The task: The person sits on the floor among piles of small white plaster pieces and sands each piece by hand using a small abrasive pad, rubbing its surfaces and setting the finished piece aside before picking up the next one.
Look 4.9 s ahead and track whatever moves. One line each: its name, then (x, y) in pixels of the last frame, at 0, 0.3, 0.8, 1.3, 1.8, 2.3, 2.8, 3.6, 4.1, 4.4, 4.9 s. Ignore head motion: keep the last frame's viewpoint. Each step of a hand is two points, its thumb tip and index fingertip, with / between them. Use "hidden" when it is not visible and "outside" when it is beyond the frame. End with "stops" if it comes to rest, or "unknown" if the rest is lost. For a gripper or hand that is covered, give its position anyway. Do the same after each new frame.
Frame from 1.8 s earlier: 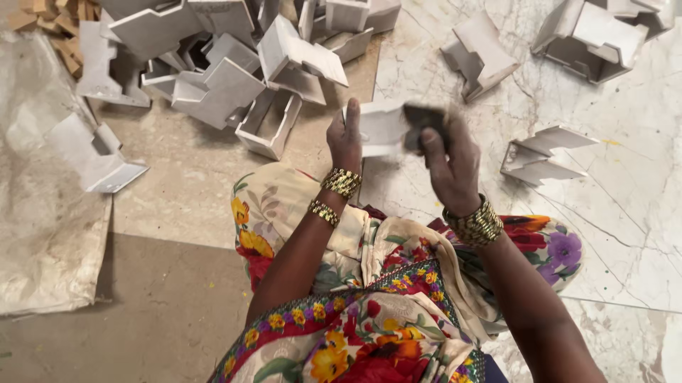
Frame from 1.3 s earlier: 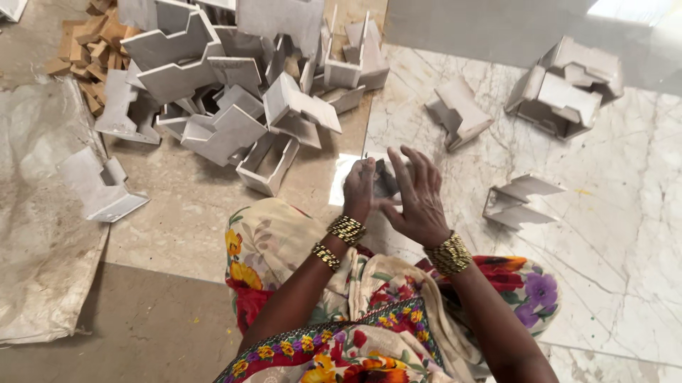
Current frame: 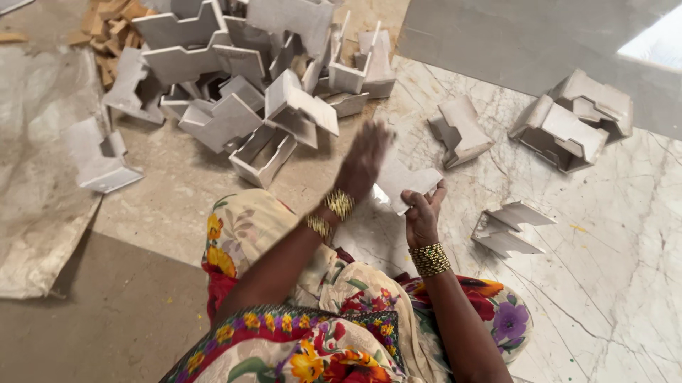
white U-shaped notched piece: (405, 183) (397, 164) (409, 166) (410, 162) (389, 163) (405, 163) (446, 182) (415, 169) (405, 46) (343, 23) (350, 37)
small dark abrasive pad: hidden hidden hidden hidden (388, 199) (370, 192) (386, 189) (347, 165) (360, 190) stops
left hand: (372, 151)/(394, 131) (383, 174)/(405, 157) (388, 189)/(410, 177) (351, 135)/(359, 111) (387, 196)/(389, 190) (390, 220)/(396, 213) (380, 182)/(387, 180) (337, 149)/(344, 152) (355, 172)/(362, 178) (357, 169)/(365, 177) (353, 174)/(363, 176)
right hand: (413, 191)/(437, 172) (415, 191)/(434, 172) (427, 191)/(435, 178) (451, 180)/(423, 177) (426, 186)/(408, 172) (446, 182)/(428, 174) (477, 183)/(439, 157) (402, 195)/(434, 174) (405, 86)/(446, 64) (353, 24)/outside (417, 88)/(453, 55)

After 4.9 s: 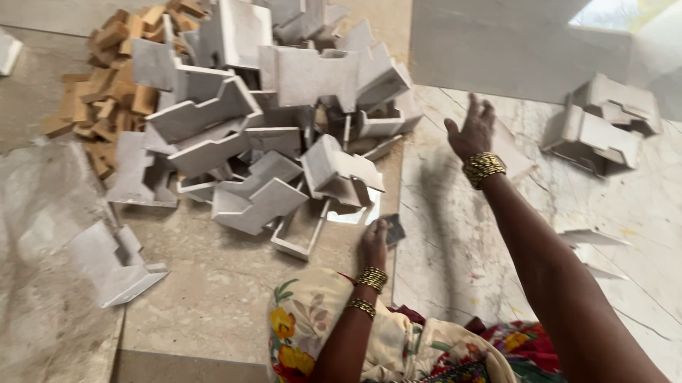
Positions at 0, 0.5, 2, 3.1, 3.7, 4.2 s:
white U-shaped notched piece: (509, 152) (471, 197) (453, 202) (440, 230) stops
small dark abrasive pad: (392, 230) (384, 232) (443, 220) (399, 227) (405, 248) (439, 248)
left hand: (383, 214)/(392, 213) (385, 221)/(386, 225) (440, 225)/(447, 206) (401, 217)/(402, 218) (411, 231)/(415, 230) (425, 266)/(417, 250)
right hand: (438, 117)/(473, 79) (463, 207)/(494, 169) (451, 213)/(445, 212) (439, 211)/(446, 219) (405, 266)/(408, 243) (445, 271)/(435, 248)

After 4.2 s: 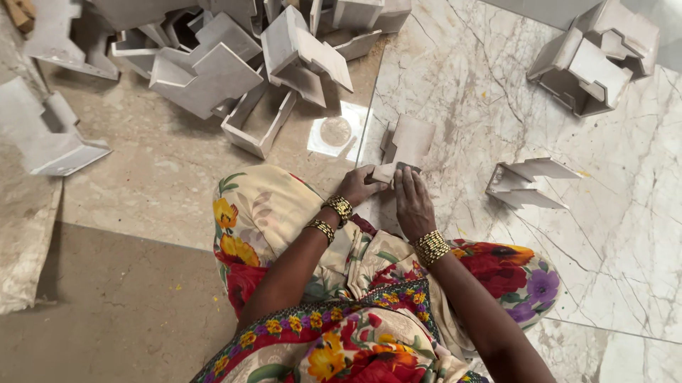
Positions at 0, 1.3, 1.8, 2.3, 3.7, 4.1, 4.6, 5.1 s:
white U-shaped notched piece: (405, 149) (404, 141) (400, 140) (402, 142) (408, 155) (409, 165) (396, 133) (395, 133)
small dark abrasive pad: (406, 168) hidden hidden (410, 132) (391, 143) (420, 150) (457, 160) hidden
left hand: (390, 185)/(385, 169) (384, 176)/(379, 156) (381, 170)/(380, 159) (394, 184)/(388, 162) (388, 184)/(386, 167) (389, 183)/(389, 171) (386, 171)/(381, 160) (372, 175)/(372, 157)
right hand: (408, 192)/(402, 167) (417, 188)/(388, 172) (396, 192)/(382, 172) (408, 141)/(410, 124) (398, 150)/(389, 146) (399, 134)/(391, 130) (461, 167)/(461, 160) (388, 185)/(380, 169)

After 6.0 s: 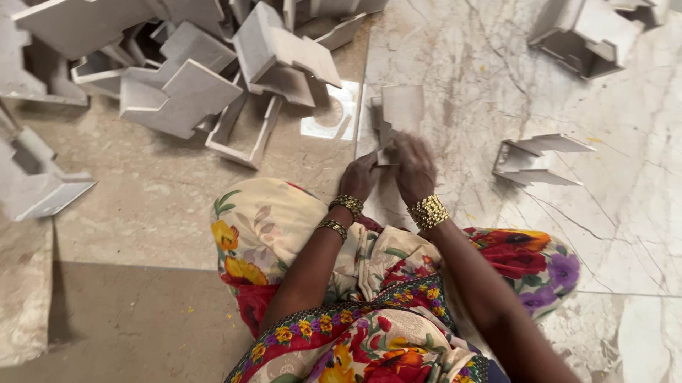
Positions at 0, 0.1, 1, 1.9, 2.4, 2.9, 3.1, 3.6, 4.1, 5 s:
white U-shaped notched piece: (399, 123) (400, 123) (407, 128) (417, 130) (396, 129) (389, 138) (397, 139) (379, 141) (385, 144) (367, 122)
small dark abrasive pad: hidden hidden hidden (437, 159) (455, 141) (409, 144) hidden hidden hidden (431, 151)
left hand: (377, 166)/(380, 152) (379, 166)/(381, 156) (390, 169)/(381, 153) (390, 164)/(390, 154) (392, 166)/(395, 144) (379, 142)/(363, 129) (391, 151)/(366, 127) (380, 153)/(359, 127) (380, 152)/(361, 128) (360, 146)/(320, 115)
right hand: (402, 163)/(393, 146) (408, 156)/(395, 146) (426, 150)/(414, 143) (448, 164)/(443, 155) (461, 144)/(461, 133) (430, 153)/(409, 139) (447, 159)/(429, 147) (409, 163)/(388, 155) (421, 171)/(411, 157) (437, 160)/(429, 150)

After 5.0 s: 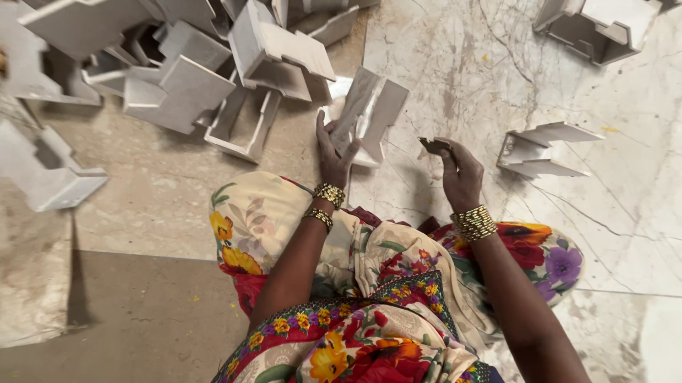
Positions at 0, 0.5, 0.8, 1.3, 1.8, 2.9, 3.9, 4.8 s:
white U-shaped notched piece: (368, 117) (353, 140) (354, 144) (360, 133) (357, 142) (362, 135) (358, 134) (358, 138)
small dark abrasive pad: (433, 145) (351, 171) (352, 169) (355, 164) (358, 159) (366, 159) (336, 169) (411, 153)
left hand: (360, 141)/(322, 111) (329, 133)/(335, 124) (337, 139)/(329, 111) (349, 125)/(344, 112) (340, 128)/(339, 115) (310, 117)/(326, 106) (309, 136)/(328, 119) (380, 150)/(393, 155)
right hand: (439, 153)/(430, 143) (356, 174)/(346, 168) (345, 182)/(345, 166) (355, 158)/(349, 142) (353, 168)/(345, 149) (371, 168)/(365, 154) (350, 180)/(337, 171) (426, 141)/(420, 124)

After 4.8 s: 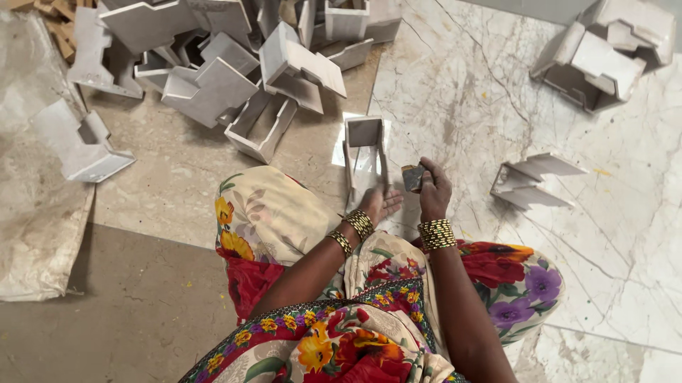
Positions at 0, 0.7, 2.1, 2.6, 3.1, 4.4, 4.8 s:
white U-shaped notched piece: (365, 160) (379, 158) (381, 155) (385, 143) (379, 137) (387, 142) (377, 160)
small dark abrasive pad: (413, 178) (419, 173) (412, 196) hidden hidden hidden (426, 174)
left hand: (385, 172)/(397, 179) (383, 163)/(366, 167) (380, 123)/(355, 111) (403, 115)/(376, 102) (392, 100)/(366, 91) (390, 98)/(370, 99) (327, 115)/(340, 134)
right hand: (428, 167)/(424, 152) (415, 165)/(417, 160) (416, 192)/(419, 188) (359, 158)/(365, 142) (359, 144)/(363, 129) (374, 184)/(376, 173) (435, 180)/(439, 176)

